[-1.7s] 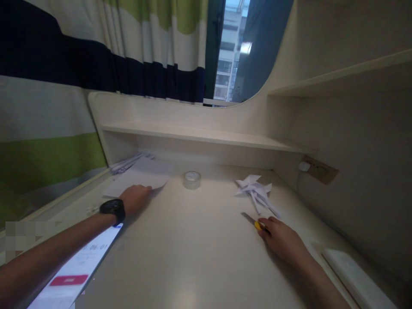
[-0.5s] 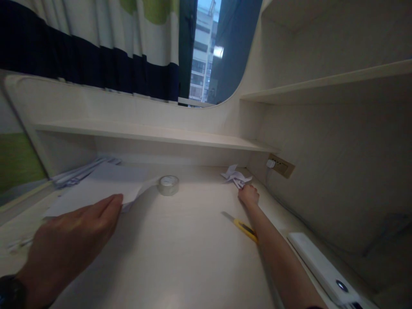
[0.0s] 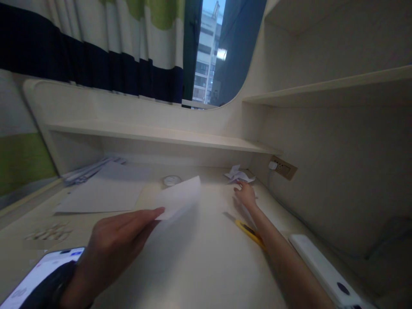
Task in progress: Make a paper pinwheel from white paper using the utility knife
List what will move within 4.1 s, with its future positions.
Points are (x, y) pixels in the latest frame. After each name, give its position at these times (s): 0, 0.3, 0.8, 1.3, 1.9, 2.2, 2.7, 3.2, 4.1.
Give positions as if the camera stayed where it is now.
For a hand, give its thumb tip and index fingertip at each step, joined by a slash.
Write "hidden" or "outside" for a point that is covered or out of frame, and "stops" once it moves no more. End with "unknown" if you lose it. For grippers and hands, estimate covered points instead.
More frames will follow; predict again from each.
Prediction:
white paper sheet: (173, 202) (169, 231) (192, 230) (192, 241) (188, 247) (187, 247) (189, 250) (184, 253) (176, 263)
left hand: (153, 224)/(160, 216) (146, 196)/(145, 196) (153, 215)/(150, 202) (156, 228)/(156, 213) (158, 232)/(157, 212) (161, 227)/(158, 212) (164, 230)/(168, 239) (162, 230)/(161, 241) (161, 233)/(164, 237)
right hand: (235, 189)/(236, 183) (224, 206)/(217, 194) (223, 207)/(223, 207) (224, 205)/(220, 212) (212, 213)/(210, 201) (211, 213)/(208, 203) (200, 231)/(195, 220) (185, 240)/(179, 232) (190, 258)/(173, 254)

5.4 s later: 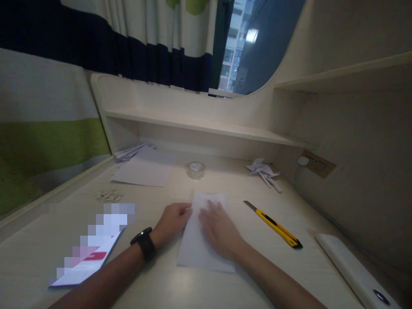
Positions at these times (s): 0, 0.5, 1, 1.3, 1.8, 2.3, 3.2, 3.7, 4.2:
white paper sheet: (203, 235) (208, 228) (215, 234) (215, 242) (217, 252) (217, 252) (215, 247) stops
left hand: (192, 209)/(195, 216) (193, 205)/(198, 196) (199, 207)/(198, 199) (200, 198)/(201, 190) (198, 207)/(199, 202) (198, 206)/(199, 203) (196, 203)/(197, 201) (195, 201)/(196, 201) (194, 202)/(194, 197)
right hand: (204, 223)/(197, 218) (228, 195)/(239, 186) (225, 201)/(227, 195) (221, 205)/(224, 194) (222, 202)/(224, 203) (221, 205)/(224, 203) (225, 199)/(224, 203) (225, 200)/(225, 207) (228, 198)/(226, 205)

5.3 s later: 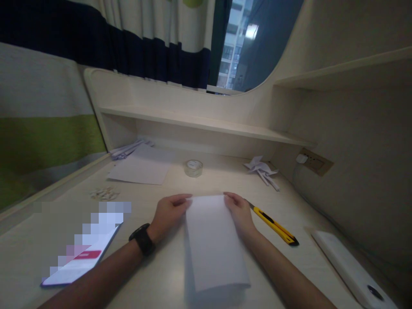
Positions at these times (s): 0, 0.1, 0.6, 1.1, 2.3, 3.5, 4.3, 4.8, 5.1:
white paper sheet: (214, 239) (212, 235) (205, 246) (203, 242) (193, 255) stops
left hand: (192, 201)/(192, 197) (191, 202)/(191, 199) (186, 205)/(186, 205) (186, 205)/(186, 205) (216, 270)/(220, 265) outside/(229, 299) (213, 223)/(221, 216) (213, 214)/(218, 206) (213, 215)/(216, 206)
right hand: (225, 196)/(224, 194) (223, 199)/(222, 190) (210, 221)/(212, 203) (211, 228)/(209, 208) (210, 247)/(203, 222) (212, 216)/(208, 200) (220, 215)/(213, 211) (219, 210)/(222, 212) (219, 207)/(222, 208)

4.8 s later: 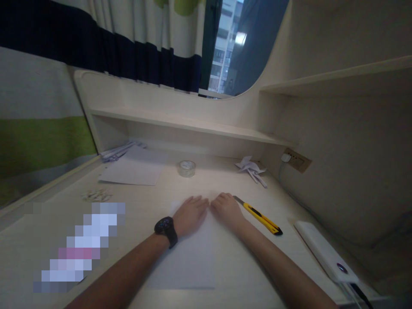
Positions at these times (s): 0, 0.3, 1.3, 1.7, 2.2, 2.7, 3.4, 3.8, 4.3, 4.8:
left hand: (206, 211)/(211, 203) (206, 212)/(209, 203) (206, 212)/(211, 206) (206, 213)/(211, 206) (206, 212)/(211, 206) (205, 211)/(209, 204) (205, 212)/(209, 204) (205, 212)/(209, 203) (203, 210)/(206, 200) (196, 205)/(193, 204)
right hand: (211, 207)/(215, 209) (211, 204)/(215, 205) (213, 232)/(215, 234) (215, 257)/(218, 259) (219, 303)/(224, 306) (214, 211)/(217, 213) (214, 216)/(214, 217) (217, 257)/(220, 260) (216, 290)/(221, 293) (211, 191)/(212, 190)

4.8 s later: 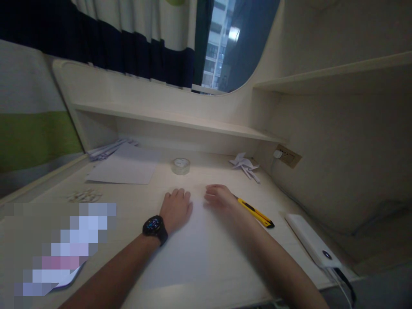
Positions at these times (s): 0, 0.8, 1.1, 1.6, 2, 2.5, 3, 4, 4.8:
white paper sheet: (182, 239) (195, 220) (197, 212) (196, 212) (200, 243) (191, 242) (190, 230) (203, 232) (197, 216)
left hand: (191, 202)/(188, 201) (182, 182)/(182, 188) (180, 182)/(181, 183) (176, 181)/(177, 184) (190, 201)/(188, 206) (186, 203)/(182, 209) (181, 198)/(177, 204) (176, 207)/(171, 213) (183, 185)/(175, 197)
right hand: (206, 188)/(207, 187) (210, 187)/(212, 191) (209, 190)/(210, 193) (208, 192)/(209, 194) (202, 209)/(201, 210) (206, 213)/(205, 215) (219, 200)/(216, 202) (214, 202)/(215, 205) (212, 197)/(213, 200)

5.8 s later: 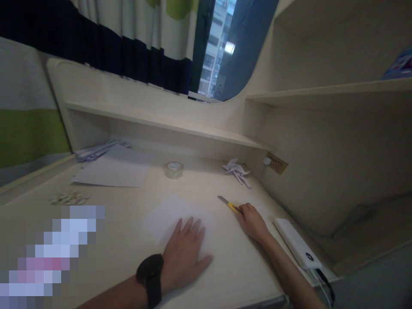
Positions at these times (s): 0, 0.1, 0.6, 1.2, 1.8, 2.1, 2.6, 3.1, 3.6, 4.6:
yellow utility knife: (238, 211) (237, 211) (235, 204) (212, 191) (210, 197) (211, 197) (221, 203) (223, 229) (222, 227) (213, 229)
white paper sheet: (175, 218) (175, 218) (175, 210) (179, 204) (179, 204) (180, 205) (176, 207) (176, 208) (175, 201) (165, 208)
left hand: (211, 258)/(207, 231) (209, 255)/(207, 233) (193, 240)/(197, 225) (190, 231)/(188, 214) (189, 225)/(186, 229) (184, 228)/(181, 235) (186, 226)/(181, 230) (186, 226)/(182, 231) (196, 214)/(191, 216) (200, 212)/(189, 197)
right hand: (238, 212)/(239, 211) (238, 211)/(239, 210) (237, 210)/(238, 204) (204, 198)/(208, 202) (203, 207)/(203, 205) (206, 210)/(204, 206) (219, 209)/(216, 206) (227, 241)/(220, 226) (222, 239)/(218, 228) (215, 246)/(208, 231)

